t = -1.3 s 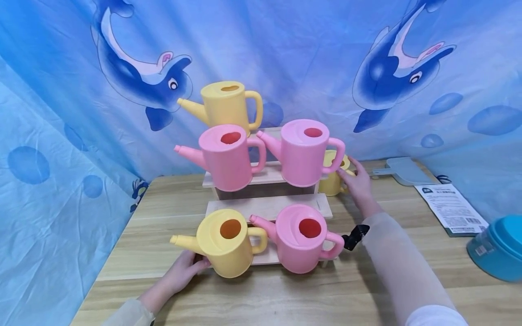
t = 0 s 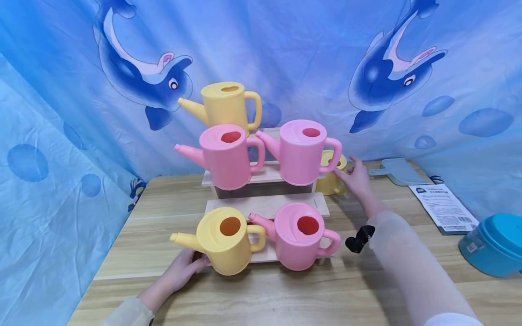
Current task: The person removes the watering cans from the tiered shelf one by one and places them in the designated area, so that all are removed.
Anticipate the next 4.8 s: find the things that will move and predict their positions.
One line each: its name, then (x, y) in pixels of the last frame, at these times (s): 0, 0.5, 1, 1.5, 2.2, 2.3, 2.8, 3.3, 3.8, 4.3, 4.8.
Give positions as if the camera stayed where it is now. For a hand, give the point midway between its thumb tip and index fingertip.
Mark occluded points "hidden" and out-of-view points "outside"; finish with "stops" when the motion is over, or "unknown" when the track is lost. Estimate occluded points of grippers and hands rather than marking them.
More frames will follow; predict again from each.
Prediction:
yellow watering can: (224, 107) (224, 107) (224, 107) (224, 107) (225, 106) (225, 105) (229, 106) (239, 106) (261, 107) (286, 105) (304, 103)
right hand: (341, 160) (344, 105) (301, 77) (243, 77) (225, 84) (226, 85) (232, 84) (243, 84) (266, 82) (293, 81) (314, 80)

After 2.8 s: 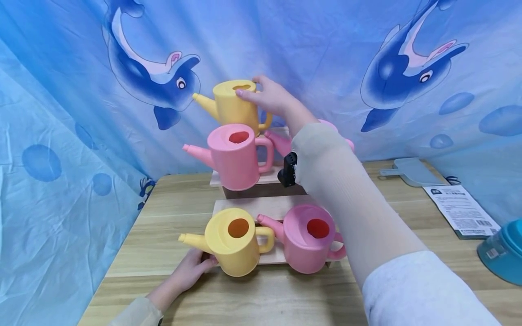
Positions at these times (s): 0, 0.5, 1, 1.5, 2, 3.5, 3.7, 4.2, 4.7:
yellow watering can: (237, 105) (247, 105) (269, 105) (295, 103) (315, 101) (390, 123) (397, 130) (388, 155) (380, 171)
right hand: (240, 83) (251, 83) (275, 81) (303, 78) (325, 77) (416, 96) (422, 106) (409, 137) (398, 154)

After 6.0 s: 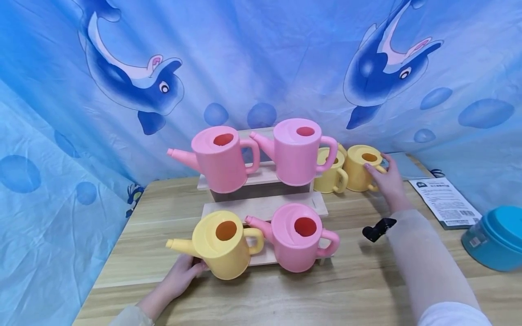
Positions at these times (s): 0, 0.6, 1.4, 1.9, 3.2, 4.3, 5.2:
pink watering can: (296, 152) (296, 152) (296, 152) (296, 152) (297, 153) (305, 153) (335, 151)
right hand: (375, 158) (375, 157) (369, 125) (346, 109) (309, 130) (318, 131) (353, 125)

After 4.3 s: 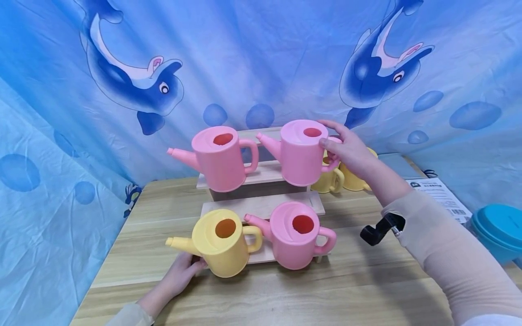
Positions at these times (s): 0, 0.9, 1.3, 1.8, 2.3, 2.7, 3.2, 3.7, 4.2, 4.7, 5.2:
pink watering can: (303, 153) (331, 151) (349, 153) (358, 165) (354, 179) (347, 185) (340, 192) (335, 195) (332, 194) stops
right hand: (315, 131) (348, 125) (369, 128) (378, 143) (373, 160) (366, 167) (357, 178) (349, 184) (345, 187) (354, 172) (322, 138)

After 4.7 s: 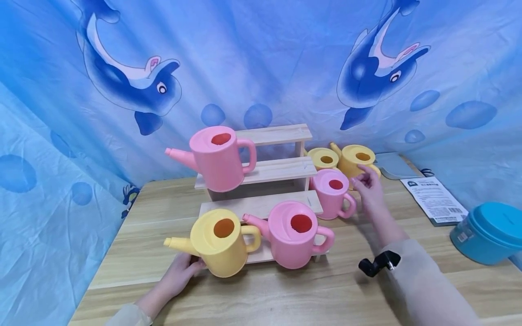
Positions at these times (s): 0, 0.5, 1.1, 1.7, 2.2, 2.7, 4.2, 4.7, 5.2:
pink watering can: (218, 158) (218, 158) (218, 158) (218, 158) (220, 158) (232, 158) (306, 149) (337, 145) (364, 149)
right hand: (351, 172) (320, 137) (259, 126) (225, 135) (222, 137) (236, 136) (316, 125) (353, 121) (385, 129)

